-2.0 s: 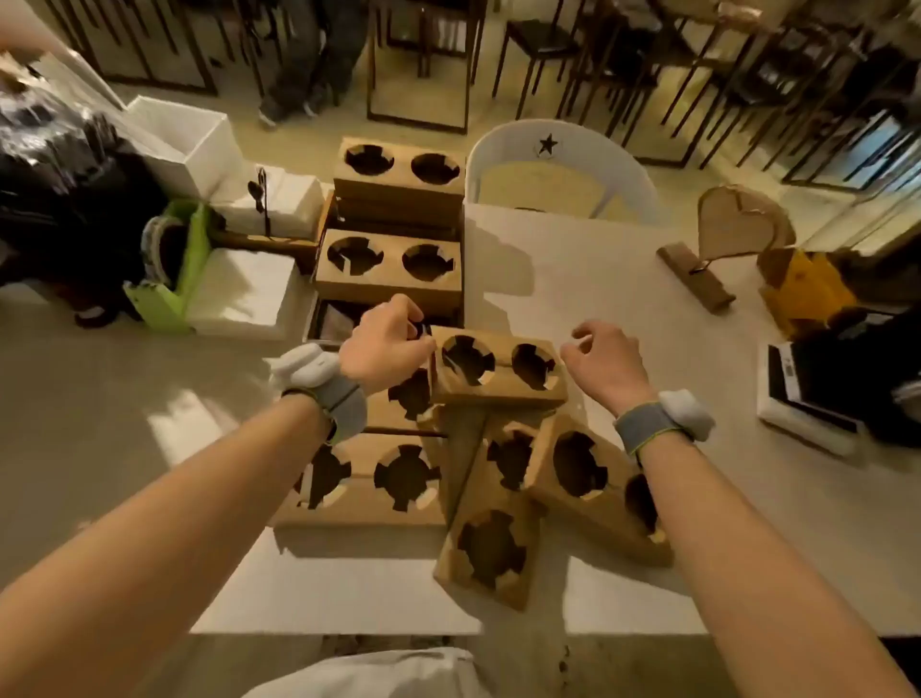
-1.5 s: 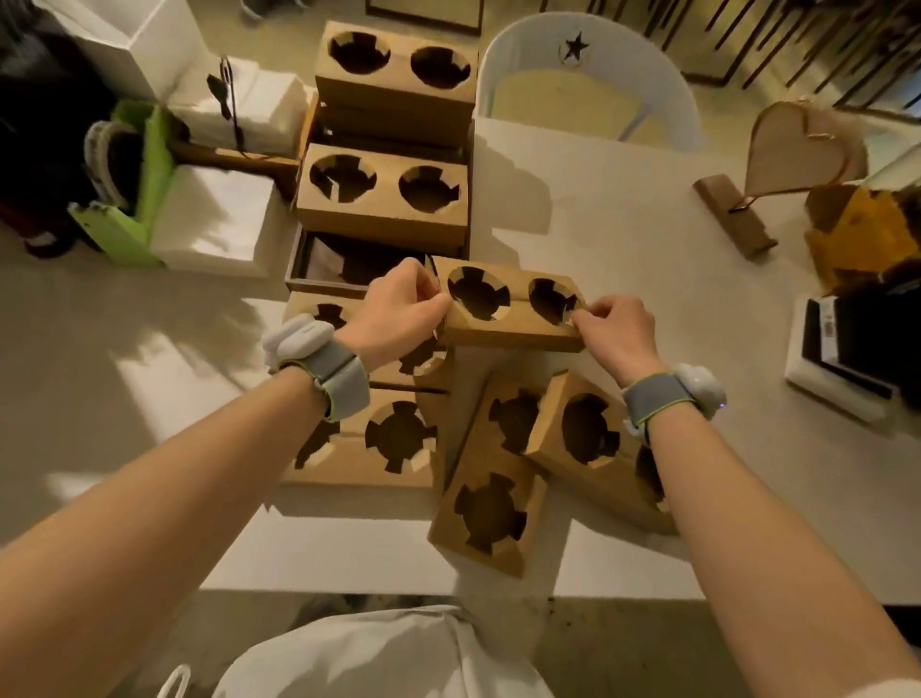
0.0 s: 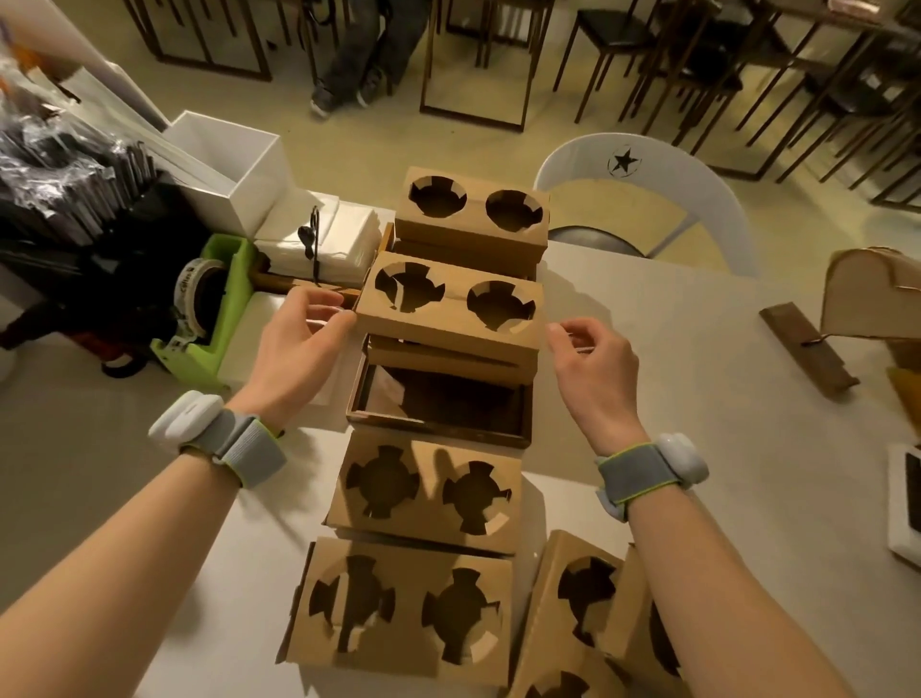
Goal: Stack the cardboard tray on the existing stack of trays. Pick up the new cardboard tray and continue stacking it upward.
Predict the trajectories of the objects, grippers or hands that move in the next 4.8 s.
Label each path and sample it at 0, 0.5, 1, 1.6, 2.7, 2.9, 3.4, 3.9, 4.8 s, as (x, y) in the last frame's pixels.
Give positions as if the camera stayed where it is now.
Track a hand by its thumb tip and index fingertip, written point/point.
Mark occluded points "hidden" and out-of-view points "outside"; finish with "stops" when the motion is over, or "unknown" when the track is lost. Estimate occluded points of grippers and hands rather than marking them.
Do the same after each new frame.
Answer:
cardboard two-cup tray: (427, 491) (432, 488) (450, 346) (480, 168) (483, 193) stops
cardboard two-cup tray: (406, 607) (406, 607) (406, 607) (406, 607) (406, 607) (406, 607) (405, 606) (434, 408) (454, 281)
left hand: (350, 305)/(342, 290) (357, 482)/(348, 469) (351, 327)/(347, 299) (408, 141)/(402, 129) (334, 308)/(340, 301) (314, 493)/(314, 483) (299, 608)/(302, 607) (339, 424)/(322, 385) (373, 251)/(352, 235)
right hand: (557, 322)/(557, 323) (503, 494)/(518, 467) (558, 332)/(554, 320) (576, 159)/(564, 154) (557, 400)/(542, 397) (501, 552)/(501, 538) (492, 612)/(503, 567) (547, 397)/(548, 370) (559, 292)/(562, 272)

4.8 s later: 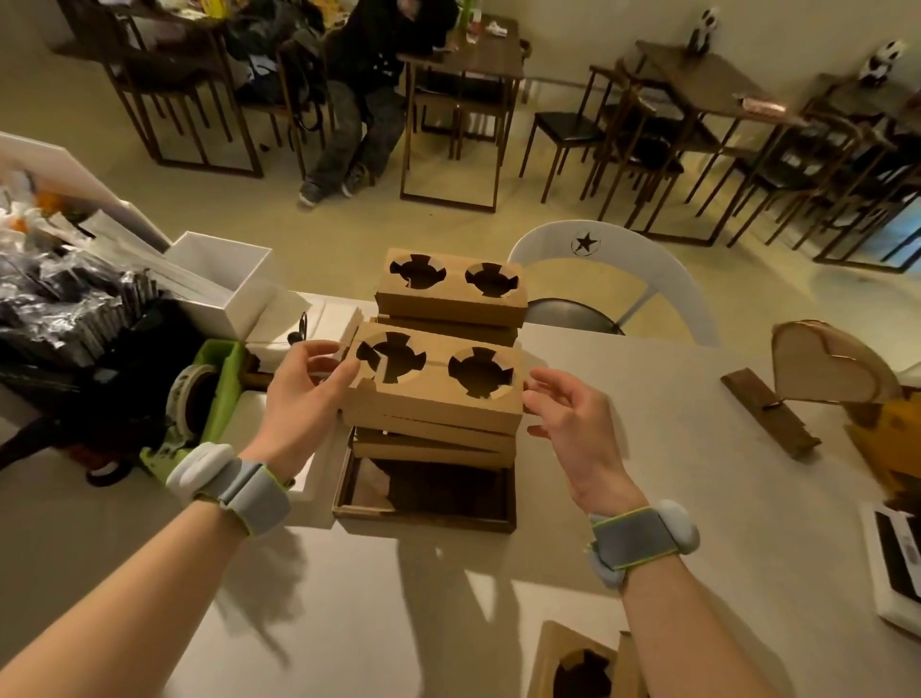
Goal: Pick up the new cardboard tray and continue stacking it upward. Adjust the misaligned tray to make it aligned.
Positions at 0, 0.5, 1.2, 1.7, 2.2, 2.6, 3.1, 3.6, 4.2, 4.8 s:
cardboard two-cup tray: (627, 669) (627, 669) (654, 672) (552, 444) (458, 263) (450, 265) (448, 260) (457, 247) stops
left hand: (357, 356)/(338, 340) (487, 443)/(477, 427) outside/(645, 665) (515, 514)/(508, 438) (401, 269)/(397, 215) (388, 278)/(386, 231) (384, 276)/(367, 217) (397, 302)/(384, 254) (381, 233)/(366, 208) (472, 532)/(472, 511)
right hand: (528, 385)/(530, 364) (692, 543)/(688, 524) outside (669, 500)/(664, 491) (540, 262)/(537, 261) (517, 263)/(517, 263) (525, 249)/(535, 252) (600, 313)/(607, 309) (550, 242)/(564, 227) (627, 477)/(625, 466)

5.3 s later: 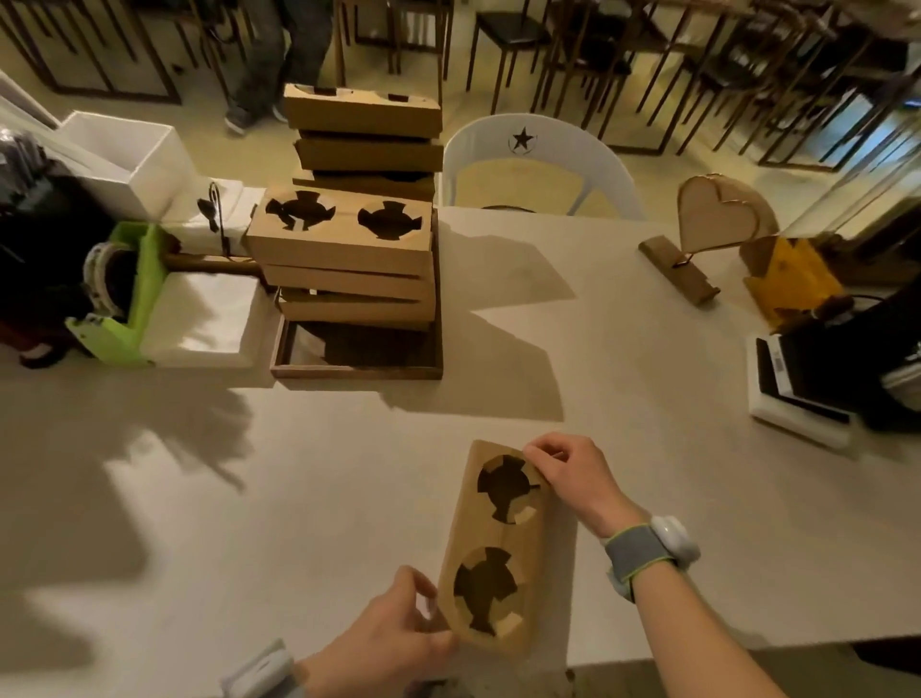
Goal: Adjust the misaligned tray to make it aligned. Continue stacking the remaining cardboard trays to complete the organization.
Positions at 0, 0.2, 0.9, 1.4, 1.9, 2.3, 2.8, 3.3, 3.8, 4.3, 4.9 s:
cardboard two-cup tray: (495, 543) (489, 496) (342, 175) (344, 207) (347, 205) (350, 212) (354, 212) (354, 212) (343, 225) (338, 227) (336, 230)
left hand: (485, 622)/(449, 598) (436, 541)/(422, 516) (264, 161)/(232, 102) (257, 188)/(228, 145) (237, 183)/(220, 156) (245, 187)/(235, 163) (223, 154)/(219, 134) (276, 100)/(273, 128) (269, 153)/(245, 138) (253, 152)/(236, 151) (288, 70)/(302, 124)
right hand: (523, 445)/(517, 454) (540, 414)/(532, 428) (438, 173)/(418, 178) (437, 202)/(418, 205) (449, 198)/(430, 207) (442, 197)/(424, 214) (453, 183)/(438, 219) (442, 114)/(435, 131) (413, 157)/(404, 165) (421, 155)/(411, 180) (443, 78)/(424, 107)

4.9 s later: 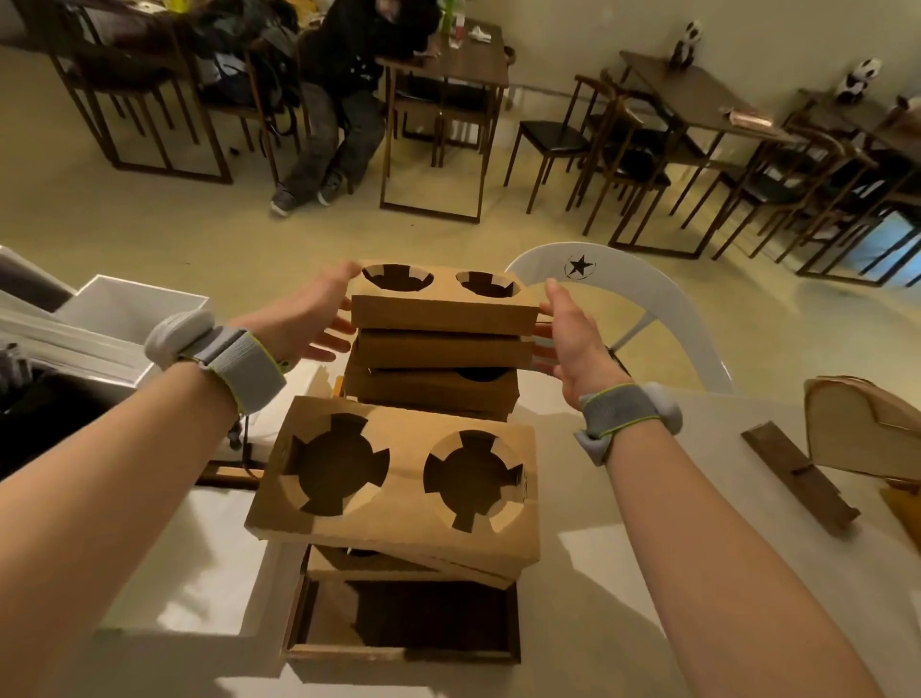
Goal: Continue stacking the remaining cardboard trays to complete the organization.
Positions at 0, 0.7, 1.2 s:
cardboard two-cup tray: (443, 350) (426, 365) (427, 380)
cardboard two-cup tray: (443, 298) (431, 311) (431, 329)
left hand: (361, 265)/(366, 313) (358, 316)/(362, 333) (351, 329)/(353, 352)
right hand: (551, 280)/(520, 305) (511, 340)/(514, 340) (522, 350)/(518, 377)

